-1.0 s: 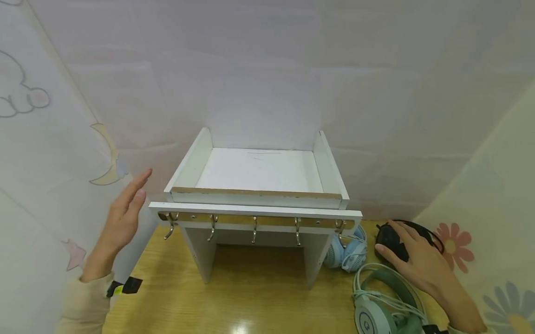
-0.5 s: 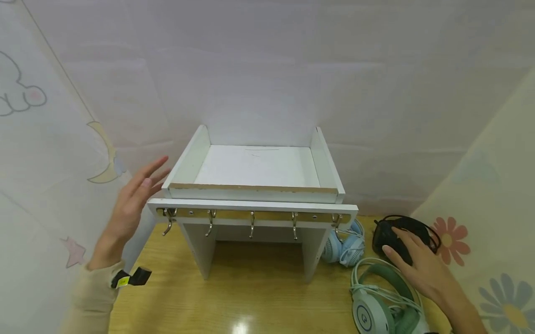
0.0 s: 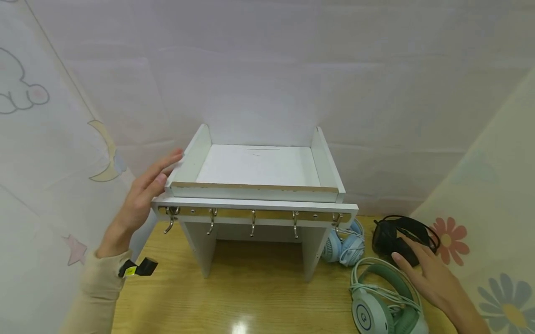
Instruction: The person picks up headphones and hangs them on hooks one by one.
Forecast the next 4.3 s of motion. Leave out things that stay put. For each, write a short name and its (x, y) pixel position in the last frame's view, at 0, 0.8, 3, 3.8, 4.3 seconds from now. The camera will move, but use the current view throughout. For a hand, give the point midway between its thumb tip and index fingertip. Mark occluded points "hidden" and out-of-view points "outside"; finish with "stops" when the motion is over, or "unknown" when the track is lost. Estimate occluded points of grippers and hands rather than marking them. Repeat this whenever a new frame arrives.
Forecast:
mint green headphones: (385, 302) (385, 302) hidden (397, 294) (402, 293)
left hand: (178, 167) (170, 174) (159, 201) stops
right hand: (406, 246) (407, 270) unknown

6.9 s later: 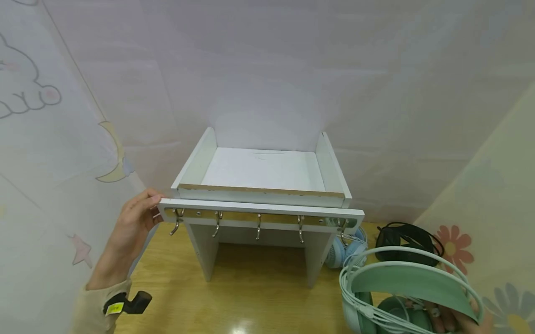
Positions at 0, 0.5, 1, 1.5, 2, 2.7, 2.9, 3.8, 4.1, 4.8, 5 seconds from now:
mint green headphones: (405, 299) (392, 299) (378, 300) (367, 298) (356, 295) (332, 294) (325, 294) (299, 293) (293, 291) (279, 290) (273, 289)

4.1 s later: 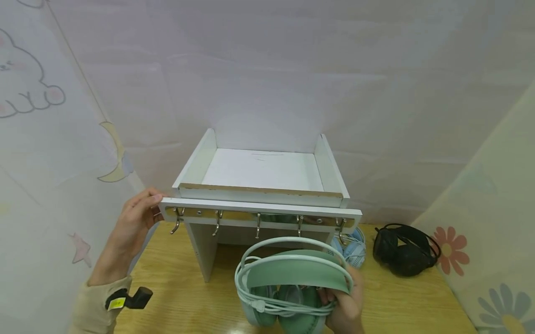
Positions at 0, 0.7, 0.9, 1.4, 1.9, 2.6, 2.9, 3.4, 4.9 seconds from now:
mint green headphones: (292, 289) (278, 287) (272, 287) (258, 287) (239, 281) (218, 284) (209, 286) (198, 287) (186, 275)
right hand: (337, 284) (325, 278) (317, 282) (301, 283) (277, 275) (251, 277) (244, 280) (236, 281) (216, 267)

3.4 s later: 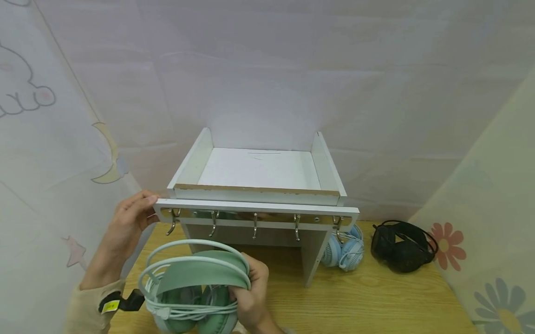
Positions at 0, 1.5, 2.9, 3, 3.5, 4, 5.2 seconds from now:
mint green headphones: (195, 289) (183, 277) (180, 272) (180, 271) (179, 273) (180, 272) (177, 265)
right hand: (233, 282) (213, 268) (205, 261) (205, 261) (204, 264) (204, 262) (197, 256)

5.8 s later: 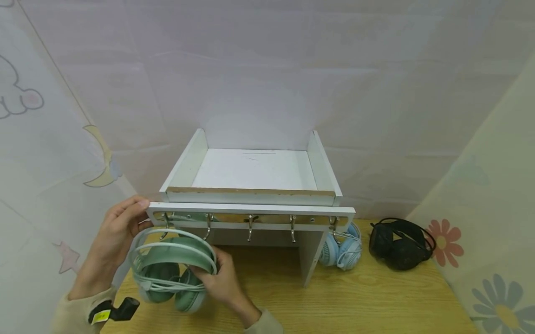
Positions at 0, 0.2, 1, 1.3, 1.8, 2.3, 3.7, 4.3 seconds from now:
right hand: (193, 261) (194, 260) (201, 253) (200, 255) (200, 259) (205, 264) (249, 267) (269, 269)

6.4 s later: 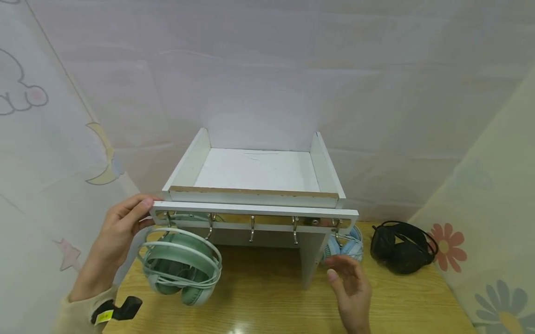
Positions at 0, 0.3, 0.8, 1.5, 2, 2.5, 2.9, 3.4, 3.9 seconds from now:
right hand: (339, 265) (343, 258) (353, 251) (360, 240) (363, 232) (366, 232) (363, 233) stops

